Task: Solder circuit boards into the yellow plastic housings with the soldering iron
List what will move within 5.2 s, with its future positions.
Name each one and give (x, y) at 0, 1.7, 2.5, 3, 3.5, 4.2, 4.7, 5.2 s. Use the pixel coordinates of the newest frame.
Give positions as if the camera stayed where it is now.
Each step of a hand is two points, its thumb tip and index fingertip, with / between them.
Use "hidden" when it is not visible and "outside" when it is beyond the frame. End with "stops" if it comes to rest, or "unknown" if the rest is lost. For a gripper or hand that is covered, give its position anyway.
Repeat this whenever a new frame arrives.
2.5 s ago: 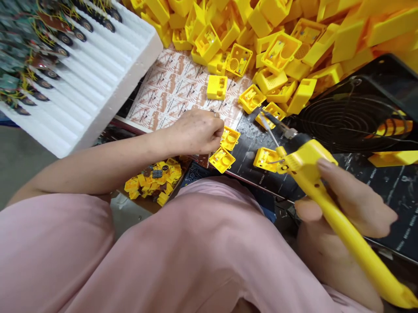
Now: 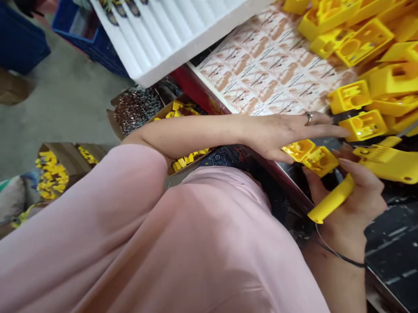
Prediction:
yellow soldering iron: (372, 170) (370, 166) (347, 153) (331, 139) (353, 142) (345, 143) (341, 140) outside
yellow plastic housing: (321, 161) (321, 162) (315, 159) hidden hidden hidden hidden (351, 164)
bunch of green circuit boards: hidden hidden hidden hidden outside (279, 71) stops
brown-backed wired circuit board: hidden hidden hidden hidden hidden hidden (244, 102) (261, 124)
left hand: (300, 155)/(343, 130) (196, 139)/(201, 131) outside unknown
right hand: (299, 169)/(343, 157) (309, 167)/(353, 148) (291, 159)/(316, 145) (288, 150)/(299, 134) (293, 151)/(319, 133) (291, 156)/(315, 139) (288, 152)/(305, 135) unknown

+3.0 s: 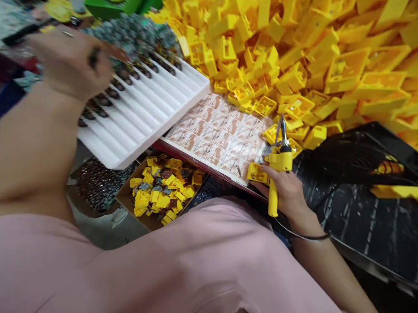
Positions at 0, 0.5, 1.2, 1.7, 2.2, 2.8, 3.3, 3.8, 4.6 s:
yellow soldering iron: (278, 165) (289, 166) (286, 167) (283, 167) (357, 216) (311, 219) (318, 217) (325, 214) (312, 218)
bunch of green circuit boards: hidden (221, 84) (230, 129) stops
brown-backed wired circuit board: hidden hidden hidden (213, 156) (231, 167) hidden hidden hidden hidden
right hand: (257, 179)/(259, 166) (261, 179)/(269, 165) (261, 184)/(269, 170) (257, 182)/(262, 171) (354, 224)/(395, 188) (292, 213)/(309, 217) unknown

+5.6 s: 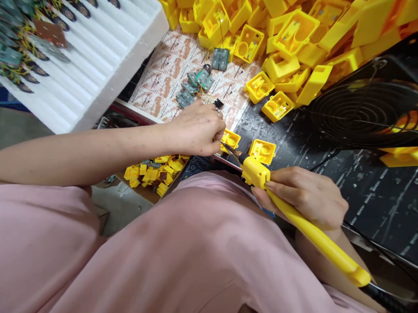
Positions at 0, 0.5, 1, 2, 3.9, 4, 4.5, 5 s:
yellow soldering iron: (271, 190) (296, 171) (321, 151) (265, 105) (359, 166) (336, 163) (281, 167) (298, 171)
yellow plastic housing: (262, 152) (262, 152) (262, 152) (231, 125) (236, 130) stops
left hand: (214, 140)/(210, 141) (215, 140)/(209, 141) (214, 135)/(212, 132) (194, 112)/(193, 119) (227, 119)/(226, 122) (227, 119)/(226, 122) stops

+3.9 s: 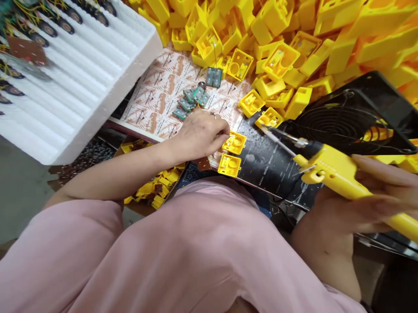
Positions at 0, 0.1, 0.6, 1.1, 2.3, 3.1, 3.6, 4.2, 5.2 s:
yellow soldering iron: (343, 178) (325, 175) (280, 179) (294, 181) (308, 195) (288, 204) (301, 198) (323, 188) (290, 206)
left hand: (225, 133)/(223, 134) (224, 133)/(222, 134) (223, 135)/(220, 135) (222, 134)/(219, 134) (227, 147)/(226, 148) (227, 149)/(223, 152) (227, 147)/(225, 147) (231, 153)/(234, 144) (226, 148)/(222, 149)
right hand: (275, 187)/(288, 163) (273, 185)/(288, 166) (260, 176)/(278, 180) (279, 180)/(293, 185) (291, 204)/(303, 188) (281, 206)/(289, 211) unknown

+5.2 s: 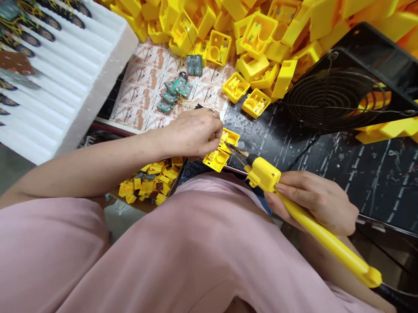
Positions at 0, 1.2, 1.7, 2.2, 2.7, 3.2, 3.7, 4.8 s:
yellow soldering iron: (279, 190) hidden (322, 164) (300, 109) (266, 117) (279, 124) (269, 128) (232, 120)
yellow plastic housing: (235, 88) (235, 88) (235, 88) (235, 88) (220, 142) (215, 144) (220, 138) (220, 138)
yellow plastic housing: (256, 103) (256, 103) (256, 103) (256, 103) (247, 136) (245, 145) (245, 148) hidden
left hand: (214, 137)/(212, 140) (216, 137)/(213, 140) (215, 166)/(237, 152) (193, 124)/(205, 122) (211, 148)/(230, 132) (211, 156)/(220, 133) (191, 120)/(189, 112) (179, 114)/(181, 117)

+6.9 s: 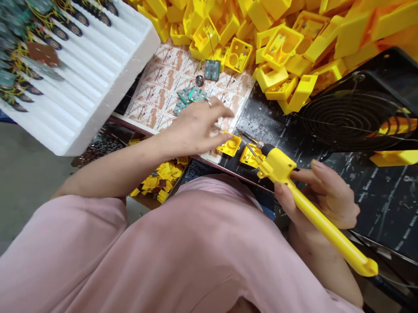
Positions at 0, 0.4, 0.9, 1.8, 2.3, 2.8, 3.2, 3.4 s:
yellow soldering iron: (289, 180) (289, 180) (282, 194) (292, 189) (275, 192) (314, 183) (296, 150) (285, 147)
yellow plastic housing: (229, 144) (229, 144) (229, 144) (229, 144) (229, 144) (229, 144) (229, 147) (225, 155)
left hand: (228, 128)/(226, 121) (216, 141)/(211, 137) (217, 141)/(214, 143) (217, 142)/(214, 143) (217, 142)/(213, 143) (216, 143)/(213, 143) (225, 152)/(236, 137) (227, 161)/(237, 146)
right hand: (274, 184)/(316, 167) (273, 179)/(310, 168) (265, 193)/(277, 185) (274, 188)/(283, 194) (265, 192)/(276, 196) (281, 191)/(304, 158) (262, 168)/(266, 158) (253, 167)/(259, 160)

